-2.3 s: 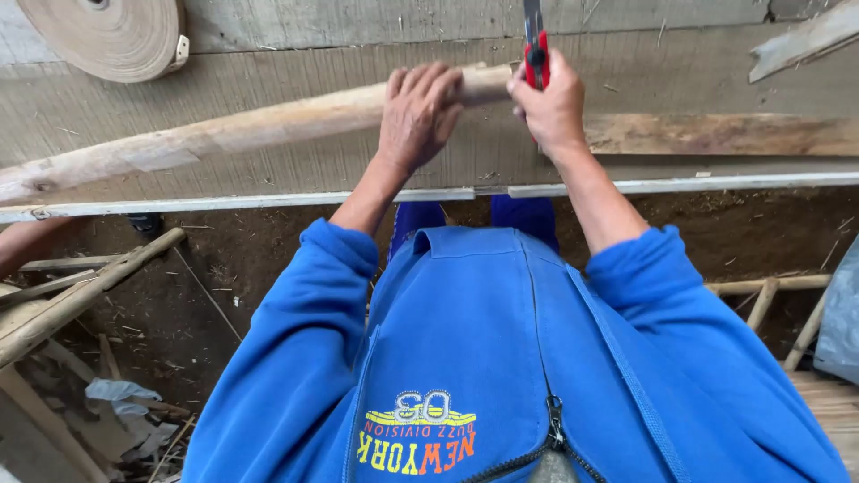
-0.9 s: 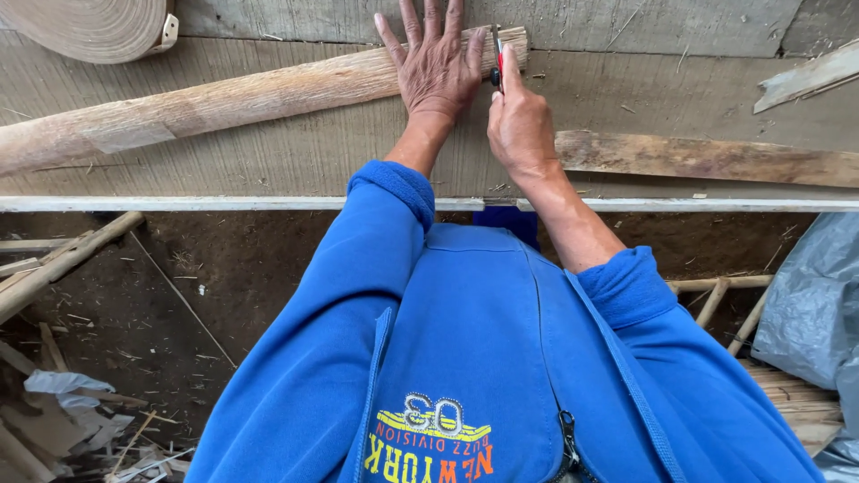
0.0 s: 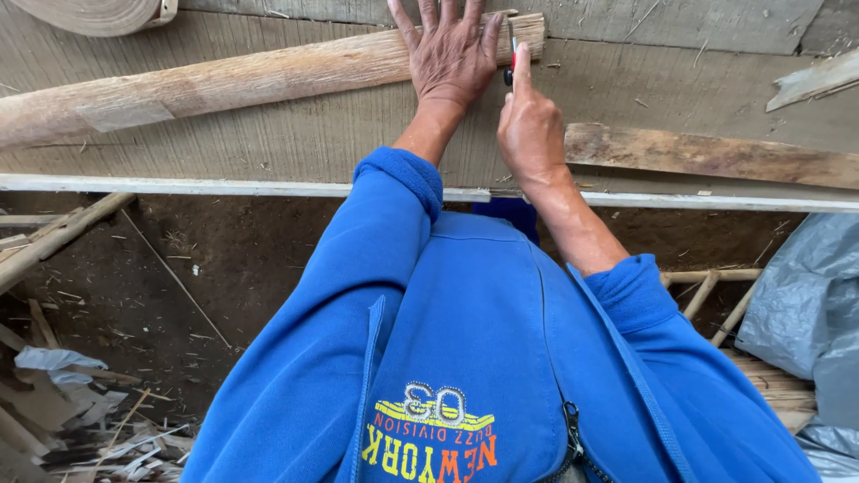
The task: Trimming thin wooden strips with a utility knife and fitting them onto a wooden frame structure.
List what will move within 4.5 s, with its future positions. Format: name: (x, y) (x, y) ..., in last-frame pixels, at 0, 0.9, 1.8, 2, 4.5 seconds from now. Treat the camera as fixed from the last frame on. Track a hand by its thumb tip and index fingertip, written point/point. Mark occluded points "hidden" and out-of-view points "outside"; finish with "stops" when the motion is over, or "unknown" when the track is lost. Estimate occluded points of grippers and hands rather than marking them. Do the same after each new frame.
red utility knife: (511, 64) (531, 80) (511, 76) (513, 82) (518, 126)
right hand: (510, 97)/(528, 46) (524, 104)/(544, 53) (515, 101)/(522, 56) (515, 111)/(522, 67) (519, 148)/(523, 108)

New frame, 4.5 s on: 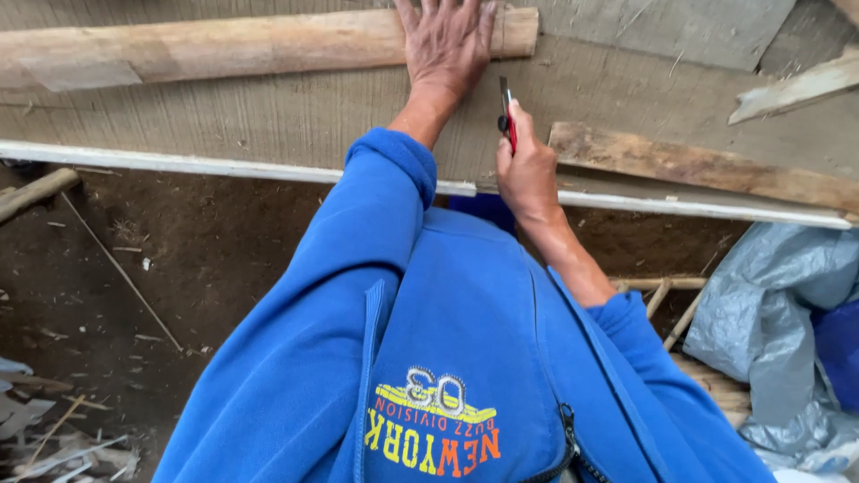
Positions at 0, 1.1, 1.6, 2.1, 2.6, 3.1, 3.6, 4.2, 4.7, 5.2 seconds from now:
red utility knife: (509, 122) (505, 83) (502, 99) (508, 129) (583, 81) (528, 138) (519, 144) (528, 197) (524, 211) (512, 204)
long pale wooden strip with a knot: (262, 46) hidden hidden hidden (189, 61) (184, 98) (184, 99) (190, 131) (177, 142) (170, 137)
small wooden offcut: hidden hidden hidden hidden hidden hidden hidden hidden (491, 212) (484, 195)
right hand: (509, 144)/(515, 104) (506, 107)/(514, 65) (503, 123)/(513, 82) (505, 146)/(517, 105) (555, 95)/(561, 73) (495, 147)/(515, 137) (485, 153)/(514, 148) (504, 190)/(504, 188) (504, 203)/(502, 204) (486, 207)/(507, 211)

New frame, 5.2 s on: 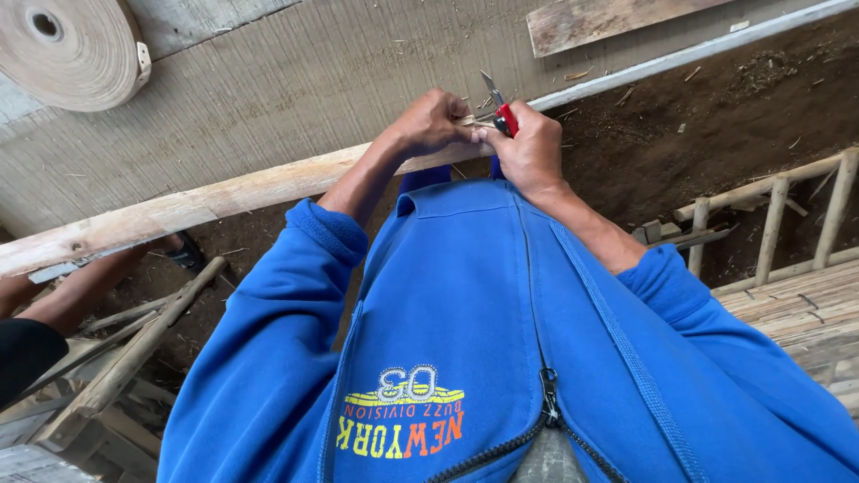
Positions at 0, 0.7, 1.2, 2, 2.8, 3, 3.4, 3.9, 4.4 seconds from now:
red utility knife: (505, 118) (591, 134) (491, 88) (524, 79) (489, 83) (481, 86) (490, 73) (445, 91) (575, 27)
long pale wooden strip with a knot: (239, 196) (226, 198) (215, 187) (232, 183) (214, 187) (214, 187) (214, 187) (233, 177) (323, 131)
small wooden offcut: (483, 125) (564, 144) hidden hidden (588, 119) stops
left hand: (478, 142)/(469, 135) (456, 127)/(434, 121) (426, 101)/(418, 89) (449, 91)/(443, 96) (442, 150)/(433, 150) (392, 212)/(385, 208) (330, 150)/(295, 124) (273, 156)/(222, 151) (292, 147)/(257, 134)
right hand: (480, 133)/(502, 127) (563, 136)/(579, 115) (477, 108)/(499, 97) (512, 99)/(514, 102) (492, 95)/(500, 93) (490, 99)/(496, 93) (478, 90)/(494, 86) (427, 115)/(430, 91) (534, 57)/(537, 31)

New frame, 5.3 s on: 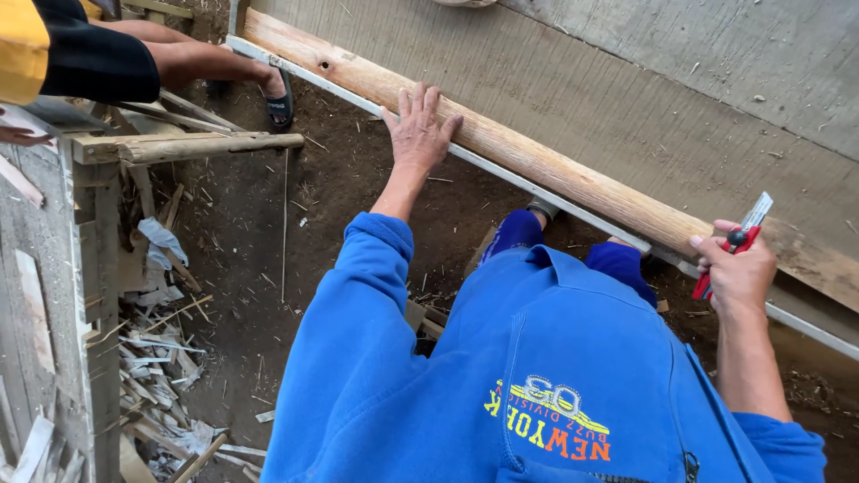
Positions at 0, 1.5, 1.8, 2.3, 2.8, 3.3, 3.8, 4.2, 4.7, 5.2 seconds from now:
red utility knife: (734, 244) (811, 247) (801, 259) (780, 258) (747, 249) (723, 233) (715, 230) (711, 230) (711, 237) (723, 245)
long pale wooden strip with a knot: (470, 130) (518, 129) (509, 126) (504, 141) (487, 144) (432, 121) (434, 125) (434, 125) (433, 123) (440, 128)
left hand: (459, 117)/(433, 90) (505, 136)/(507, 107) (500, 126)/(498, 114) (506, 163)/(514, 121) (497, 134)/(492, 119) (494, 155)/(487, 114) (484, 150)/(483, 113) (529, 174)/(541, 135) (511, 162)/(512, 102) (504, 160)/(521, 123)
right hand: (694, 238)/(712, 223) (758, 228)/(794, 229) (761, 233)/(782, 241) (738, 247)/(770, 235) (714, 238)/(730, 236) (685, 237)/(707, 228) (676, 240)/(705, 239) (670, 244)/(709, 236) (669, 242)/(713, 230) (700, 246)/(714, 232)

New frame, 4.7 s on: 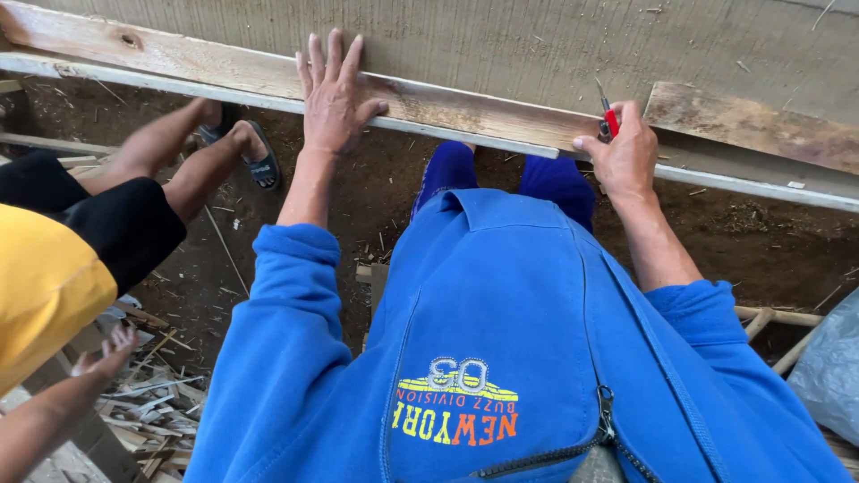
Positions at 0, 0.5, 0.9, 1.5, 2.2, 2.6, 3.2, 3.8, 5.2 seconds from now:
red utility knife: (609, 123) (622, 129) (616, 125) (638, 136) (648, 117) (619, 113) (565, 121) (523, 103) (619, 112)
long pale wooden strip with a knot: (302, 82) (316, 84) (310, 81) (332, 76) (334, 88) (298, 82) (294, 78) (282, 73) (292, 76)
left hand: (386, 106)/(358, 37) (378, 106)/(376, 59) (379, 109)/(372, 68) (359, 87)/(367, 92) (392, 105)/(381, 74) (367, 104)/(359, 74) (397, 101)/(349, 65) (404, 96)/(325, 32) (339, 73)/(263, 43)
right hand: (572, 141)/(610, 116) (601, 138)/(610, 119) (591, 136)/(606, 113) (605, 141)/(606, 135) (611, 135)/(615, 121) (585, 132)/(592, 118) (539, 130)/(566, 130) (506, 125)/(531, 118) (572, 134)/(610, 128)

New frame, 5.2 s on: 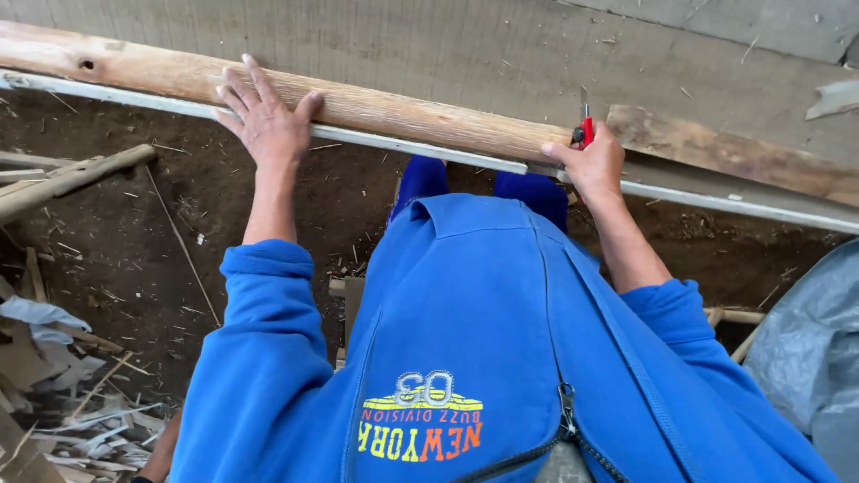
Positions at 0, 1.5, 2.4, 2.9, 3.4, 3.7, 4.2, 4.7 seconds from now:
red utility knife: (585, 131) (576, 135) (583, 137) (638, 125) (630, 132) (611, 124) (606, 134) (649, 142)
long pale wooden strip with a knot: (275, 93) (287, 95) (303, 104) (324, 106) (332, 106) (331, 105) (345, 107) (401, 119)
darker brown wooden strip: (741, 156) (741, 156) (741, 156) outside outside outside outside outside
left hand: (321, 90)/(244, 59) (385, 109)/(321, 50) (495, 142)/(504, 89) (485, 152)/(524, 121) (508, 145)/(524, 122) (509, 144)/(526, 122) (524, 154)/(544, 139) (559, 166)/(581, 140)
right hand: (544, 150)/(578, 146) (541, 150)/(576, 155) (558, 146)/(579, 148) (623, 137)/(646, 104) (610, 148)/(627, 141) (591, 140)/(606, 137) (584, 140)/(608, 137) (635, 152)/(652, 136)

